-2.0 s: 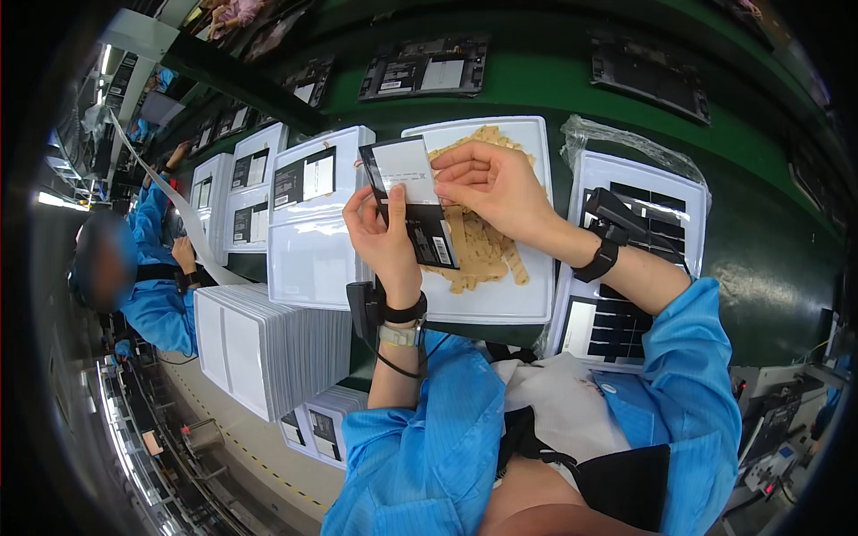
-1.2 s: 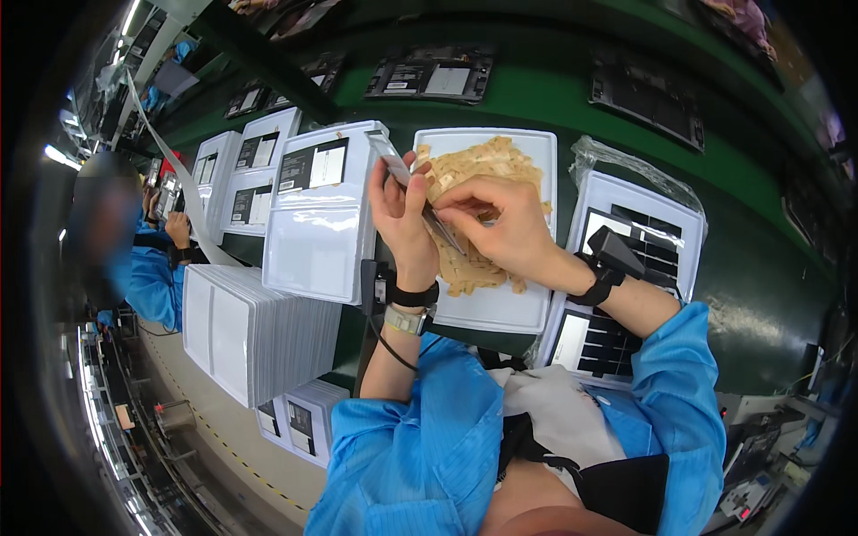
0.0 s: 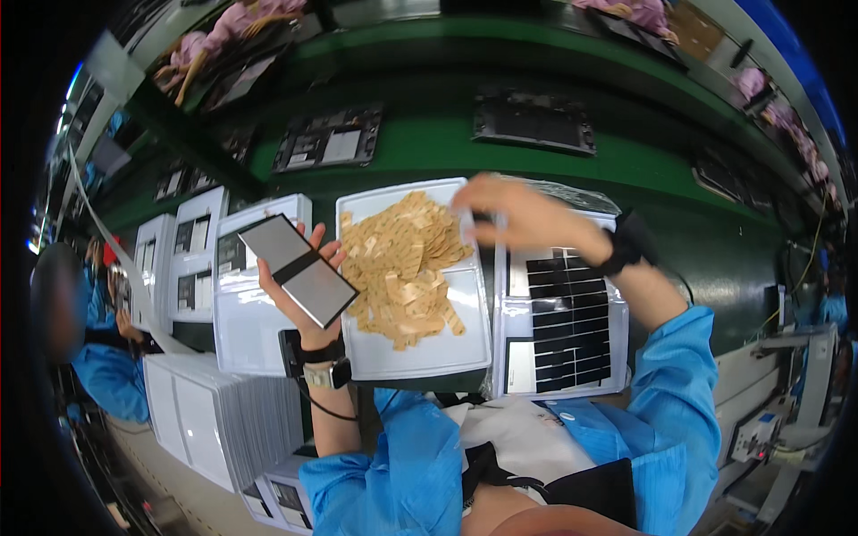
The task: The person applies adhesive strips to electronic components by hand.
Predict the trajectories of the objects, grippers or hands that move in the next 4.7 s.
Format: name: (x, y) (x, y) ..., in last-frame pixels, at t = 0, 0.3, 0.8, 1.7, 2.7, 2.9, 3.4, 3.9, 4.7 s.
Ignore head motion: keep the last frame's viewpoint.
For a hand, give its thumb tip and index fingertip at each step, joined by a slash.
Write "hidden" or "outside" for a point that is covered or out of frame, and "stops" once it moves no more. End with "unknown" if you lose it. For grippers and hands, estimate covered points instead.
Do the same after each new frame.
flat black and silver battery: (298, 271) (328, 252) (522, 123) (515, 132) (496, 126) (491, 126) (469, 126) (430, 121) (430, 121)
flat black and silver battery: (233, 252) (233, 252) (233, 252) (233, 252) (233, 252) (233, 252) (233, 252) (233, 252) (390, 208)
black tablet chassis: (532, 121) (536, 120) (532, 136) (505, 133) (484, 119) (481, 118) (465, 119) (430, 114) (430, 114)
left hand: (259, 262)/(305, 223) (278, 234)/(326, 207) (498, 157)/(493, 88) (471, 145)/(460, 92) (454, 156)/(455, 103) (459, 158)/(448, 106) (461, 148)/(444, 111) (284, 217)/(278, 192) (388, 182)/(365, 173)
right hand: (473, 236)/(456, 211) (572, 139)/(596, 132) (540, 111)/(539, 96) (527, 138)/(528, 114) (507, 157)/(509, 107) (503, 156)/(512, 113) (502, 150)/(498, 119) (464, 170)/(456, 156) (426, 168)/(424, 153)

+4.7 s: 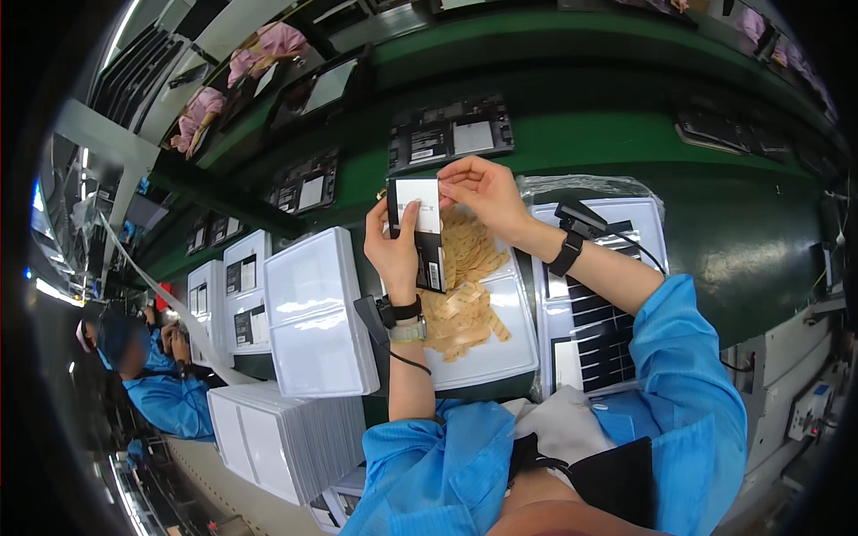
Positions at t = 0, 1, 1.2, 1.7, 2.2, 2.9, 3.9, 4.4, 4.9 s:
flat black and silver battery: (417, 232) (402, 236) (393, 229) (378, 236) (367, 249) (364, 248) (593, 120) (569, 110) (538, 125)
black tablet chassis: (711, 130) (711, 130) (711, 130) (711, 130) (711, 130) (680, 118) (567, 125) (567, 125) (553, 125)
left hand: (413, 205)/(390, 199) (387, 215)/(372, 201) (399, 215)/(366, 203) (363, 226)/(344, 215) (327, 249)/(364, 199) (331, 238)/(370, 198) (575, 140)/(558, 80) (539, 138)/(525, 103) (522, 159)/(496, 104)
right hand: (445, 187)/(440, 172) (447, 199)/(438, 189) (429, 244)/(421, 233) (431, 258)/(423, 248) (473, 253)/(456, 241) (708, 138)/(728, 142) (614, 119)/(622, 92) (593, 112)/(602, 88) (561, 123)/(563, 100)

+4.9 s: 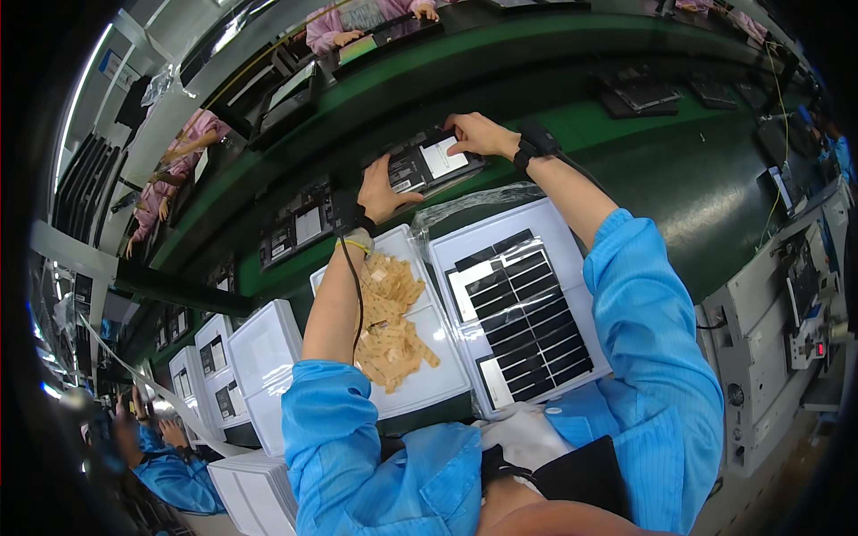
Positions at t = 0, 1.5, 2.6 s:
flat black and silver battery: (428, 162) (421, 173) (405, 183)
black tablet chassis: (424, 165) (385, 190) (379, 193)
left hand: (421, 199)/(387, 154) (438, 194)/(392, 157) (420, 200)/(394, 169)
right hand: (449, 154)/(448, 130) (443, 185)/(418, 155) (424, 193)/(400, 166)

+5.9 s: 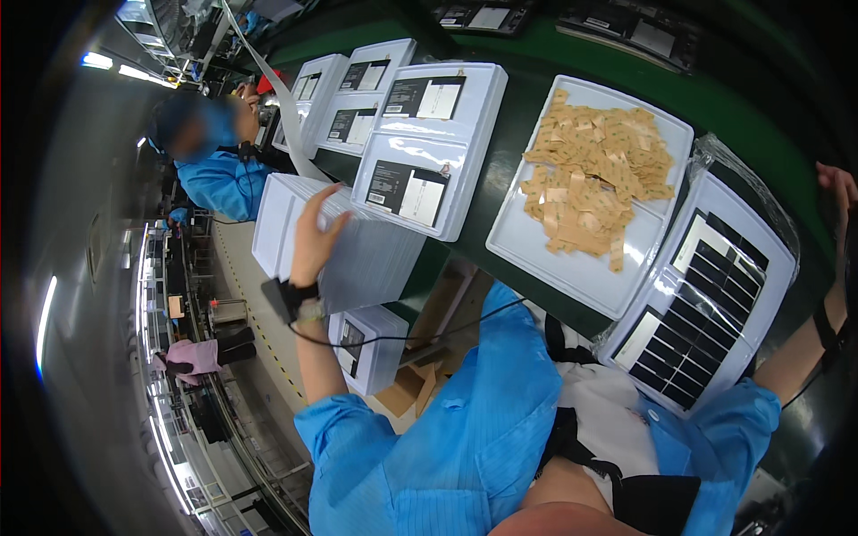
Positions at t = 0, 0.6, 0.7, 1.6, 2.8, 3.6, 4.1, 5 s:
flat black and silver battery: (406, 193) (443, 147) (467, 150) (645, 169) (565, 145) (524, 127) (480, 150) (458, 148)
left hand: (348, 215)/(337, 187) (448, 141)/(420, 102) (474, 141)/(444, 95) (660, 173)/(621, 126) (559, 128)/(526, 115) (545, 124)/(495, 93) (483, 133)/(466, 108) (433, 137)/(452, 110)

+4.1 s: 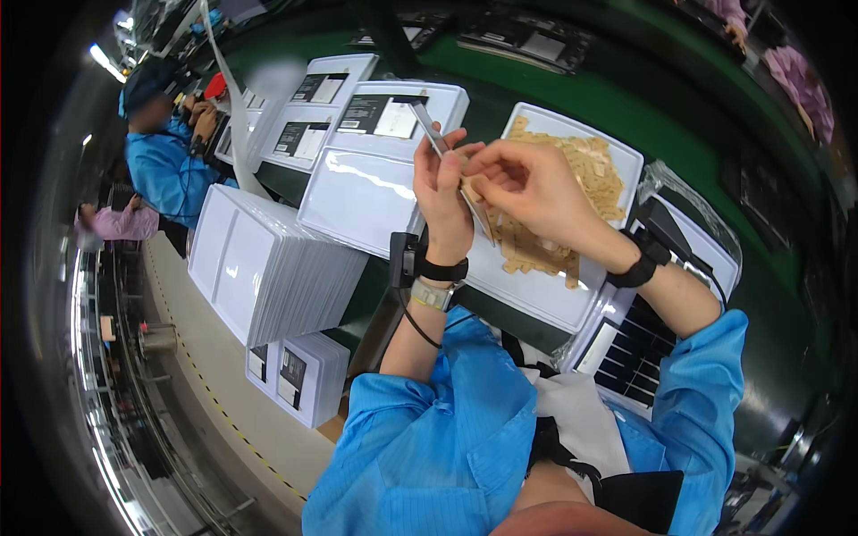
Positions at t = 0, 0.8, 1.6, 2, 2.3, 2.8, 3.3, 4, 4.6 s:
flat black and silver battery: (452, 170) (432, 166) (493, 204) (646, 322) (646, 344) (589, 319) (604, 307) (559, 326) (541, 279)
black tablet chassis: (764, 194) (764, 194) (764, 194) (764, 194) (736, 177) (727, 170) (702, 138) (589, 76) (572, 65)
left hand: (458, 153)/(439, 127) (408, 153)/(423, 128) (484, 193)/(524, 158) (664, 331)/(697, 300) (658, 360)/(689, 317) (607, 319)/(634, 281) (613, 300)/(634, 268) (587, 284)/(608, 247) (550, 259)/(578, 220)
right hand: (482, 179)/(480, 174) (501, 211)/(503, 201) (554, 168)/(550, 156) (686, 159)/(681, 156) (766, 196)/(780, 196) (751, 198)/(767, 203) (725, 164)/(737, 169) (633, 103)/(649, 101) (630, 85)/(641, 90)

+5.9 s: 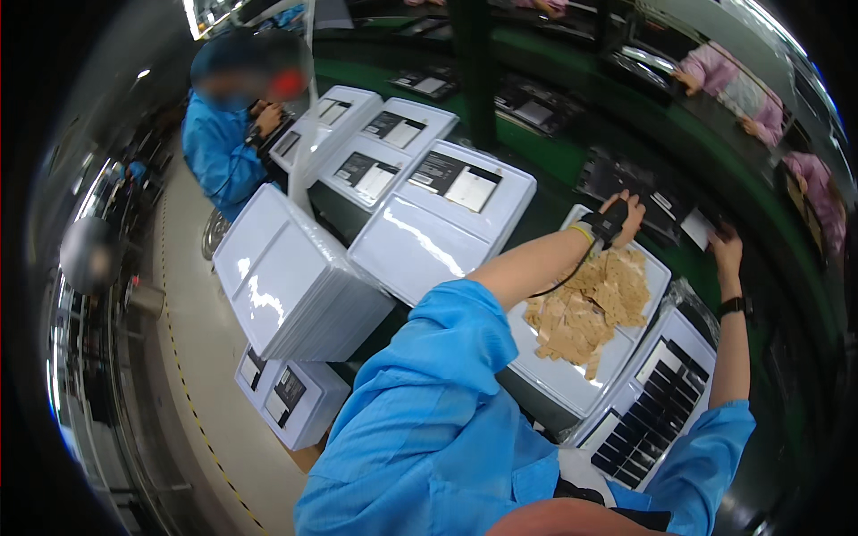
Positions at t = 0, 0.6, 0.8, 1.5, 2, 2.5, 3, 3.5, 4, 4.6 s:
flat black and silver battery: (681, 218) (637, 187) (628, 185) (618, 185) (628, 193) (623, 192) (607, 185) (613, 180) stops
flat black and silver battery: (454, 181) (454, 181) (454, 181) (454, 181) (454, 181) (454, 181) (454, 181) (447, 180) (592, 242) (599, 251)
black tablet chassis: (641, 194) (627, 188) (615, 182) (608, 179) (618, 183) (616, 181) (600, 173) (611, 174) stops
left hand: (625, 223)/(627, 205) (613, 189)/(616, 150) (591, 204)/(598, 148) (578, 198)/(588, 148) (591, 206)/(600, 158) (593, 206)/(599, 162) (589, 200)/(585, 176) (440, 202)/(434, 153) (576, 229)/(558, 188) (592, 252)/(568, 211)
right hand: (703, 226)/(713, 214) (654, 197)/(665, 176) (642, 195)/(653, 175) (626, 200)/(638, 174) (635, 226)/(651, 182) (631, 222)/(650, 192) (627, 212)/(637, 208) (615, 237)/(611, 225) (627, 232)/(625, 217) (610, 251)/(605, 235)

